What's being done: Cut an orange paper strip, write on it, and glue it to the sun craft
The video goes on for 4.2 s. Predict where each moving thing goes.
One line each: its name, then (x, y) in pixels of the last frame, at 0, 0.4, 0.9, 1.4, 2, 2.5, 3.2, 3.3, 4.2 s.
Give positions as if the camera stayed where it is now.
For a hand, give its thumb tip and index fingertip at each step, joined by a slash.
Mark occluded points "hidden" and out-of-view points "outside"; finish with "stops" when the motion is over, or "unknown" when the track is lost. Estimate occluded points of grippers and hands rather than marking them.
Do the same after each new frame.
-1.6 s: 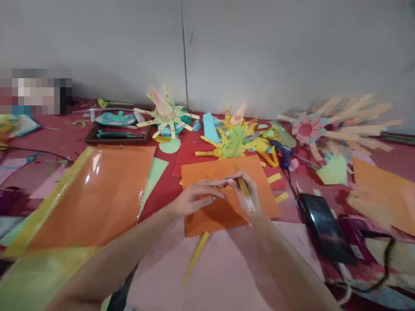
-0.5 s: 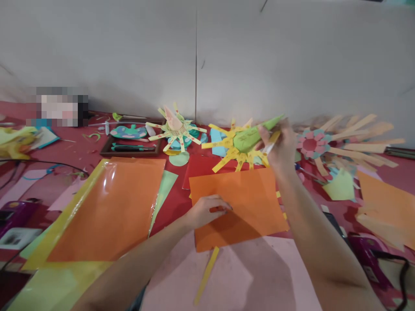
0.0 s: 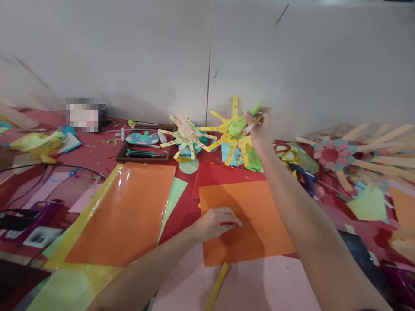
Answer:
orange paper sheet: (246, 221) (246, 221) (246, 221) (246, 221) (250, 219) (285, 213) (282, 205) (284, 207) (285, 203)
yellow paper sun craft with green cone: (235, 130) (228, 142) stops
yellow pen-shaped craft knife: (254, 123) (249, 137) (286, 193) (312, 230) (304, 239) (355, 247) (352, 244) (355, 245) (374, 257)
left hand: (236, 225)/(242, 227) (234, 221)/(243, 224) (228, 214)/(238, 217) (225, 208)/(234, 213) (222, 196)/(215, 179) (221, 203)/(213, 186) (219, 196)/(219, 195) (219, 196)/(220, 197) (228, 226)/(223, 224)
right hand: (249, 109)/(254, 109) (236, 129)/(242, 120) (275, 183)/(278, 177) (306, 220)/(312, 219) (304, 234)/(305, 231) (343, 238)/(355, 241) (336, 233)/(351, 237) (341, 233)/(358, 239) (352, 246)/(368, 250)

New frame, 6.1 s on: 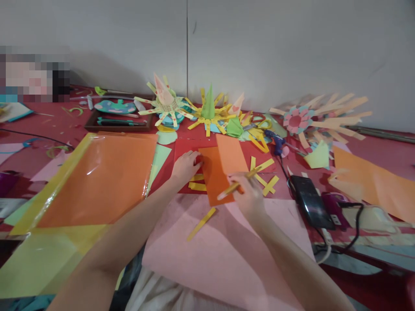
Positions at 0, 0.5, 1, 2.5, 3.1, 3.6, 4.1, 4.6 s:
yellow pen-shaped craft knife: (233, 187) (216, 192) (224, 198) (260, 160) (250, 164) (253, 163) stops
left hand: (201, 161)/(201, 157) (206, 162)/(200, 160) (205, 163)/(200, 158) (198, 153)/(197, 150) (205, 164)/(198, 147) (209, 161)/(210, 158) stops
right hand: (236, 182)/(228, 182) (215, 190)/(206, 191) (216, 189)/(214, 183) (248, 152)/(253, 156) (240, 155)/(248, 157) (242, 154)/(245, 156) (240, 157)/(242, 147) (239, 155)/(240, 145)

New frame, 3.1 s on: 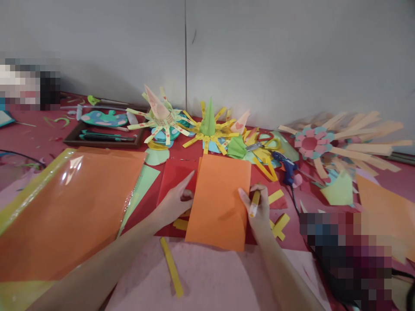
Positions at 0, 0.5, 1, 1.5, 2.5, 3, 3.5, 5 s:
orange paper sheet: (220, 200) (219, 203) (221, 211) (218, 213) (219, 213) (212, 213) (211, 209) (236, 175)
yellow pen-shaped craft knife: (254, 204) (258, 204) (263, 202) (261, 202) (268, 209) (262, 205) (258, 182) hidden
left hand: (198, 198)/(192, 172) (202, 196)/(205, 189) (203, 199)/(204, 187) (203, 198)/(204, 185) (203, 197)/(203, 201) (198, 194)/(190, 207) (199, 190)/(192, 203) (215, 93)/(216, 114)
right hand: (242, 190)/(252, 193) (245, 190)/(249, 190) (243, 192)/(245, 177) (241, 190)/(243, 174) (247, 189)/(244, 194) (256, 188)/(253, 179) (260, 186)/(262, 181) (302, 128)/(289, 123)

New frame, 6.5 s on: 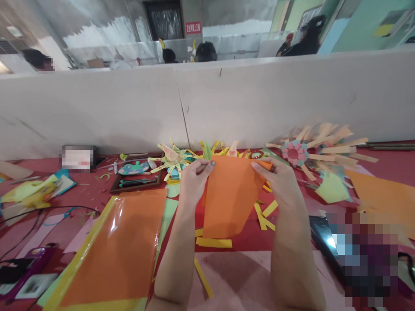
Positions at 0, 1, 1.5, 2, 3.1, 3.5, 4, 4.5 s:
orange paper sheet: (230, 194) (232, 195) (232, 195) (232, 208) (223, 204) (227, 204) (223, 197) (219, 190)
left hand: (214, 162)/(214, 166) (214, 163)/(213, 164) (213, 164)/(213, 166) (211, 164)/(210, 168) (199, 161)/(199, 165) (199, 160)/(199, 163) (195, 158)/(195, 162) (191, 156)/(191, 159)
right hand: (252, 163)/(254, 164) (252, 163)/(254, 165) (252, 164)/(254, 165) (259, 163)/(255, 168) (244, 175)/(238, 178) (242, 177)/(240, 184) (242, 179)/(235, 180) (237, 185)/(236, 190)

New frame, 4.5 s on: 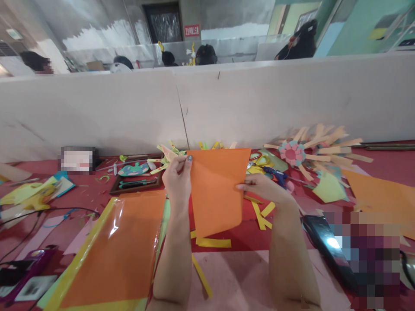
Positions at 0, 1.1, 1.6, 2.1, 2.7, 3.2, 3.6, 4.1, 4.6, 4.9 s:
orange paper sheet: (218, 190) (212, 172) (206, 169) (209, 173) (225, 203) (231, 207) (233, 202) (229, 200) (231, 201) (234, 197)
left hand: (191, 157)/(191, 160) (172, 156)/(173, 157) (166, 157)/(167, 157) (176, 156)/(177, 157) (203, 162)/(202, 164) (206, 165)/(203, 166) (200, 177)/(206, 180) (223, 179)/(222, 188) (227, 176)/(226, 180) (224, 171)/(223, 174)
right hand: (236, 185)/(235, 190) (235, 169)/(238, 172) (234, 174)/(234, 174) (243, 173)/(237, 174) (244, 173)/(239, 173) (250, 173)/(249, 175) (251, 174)/(251, 172) (243, 178)/(236, 179) (239, 174)/(228, 167) (243, 165)/(234, 162)

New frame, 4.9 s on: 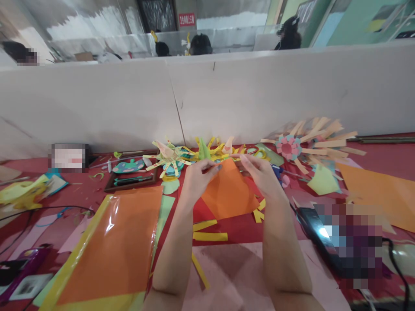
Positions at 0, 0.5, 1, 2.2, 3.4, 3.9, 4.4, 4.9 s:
orange paper sheet: (229, 192) (228, 189) (230, 190) (224, 187) (229, 199) (229, 204) (237, 194) (236, 191)
left hand: (219, 167)/(219, 170) (221, 166)/(222, 168) (219, 163)/(222, 164) (219, 162)/(220, 165) (221, 165)/(220, 167) (224, 170)/(219, 177) (218, 174)/(210, 182) (210, 171)/(208, 181)
right hand: (238, 160)/(229, 157) (228, 166)/(226, 167) (224, 167)/(226, 166) (222, 168)/(222, 168) (226, 165)/(225, 168) (227, 161)/(226, 169) (247, 154)/(246, 160) (247, 154)/(245, 161)

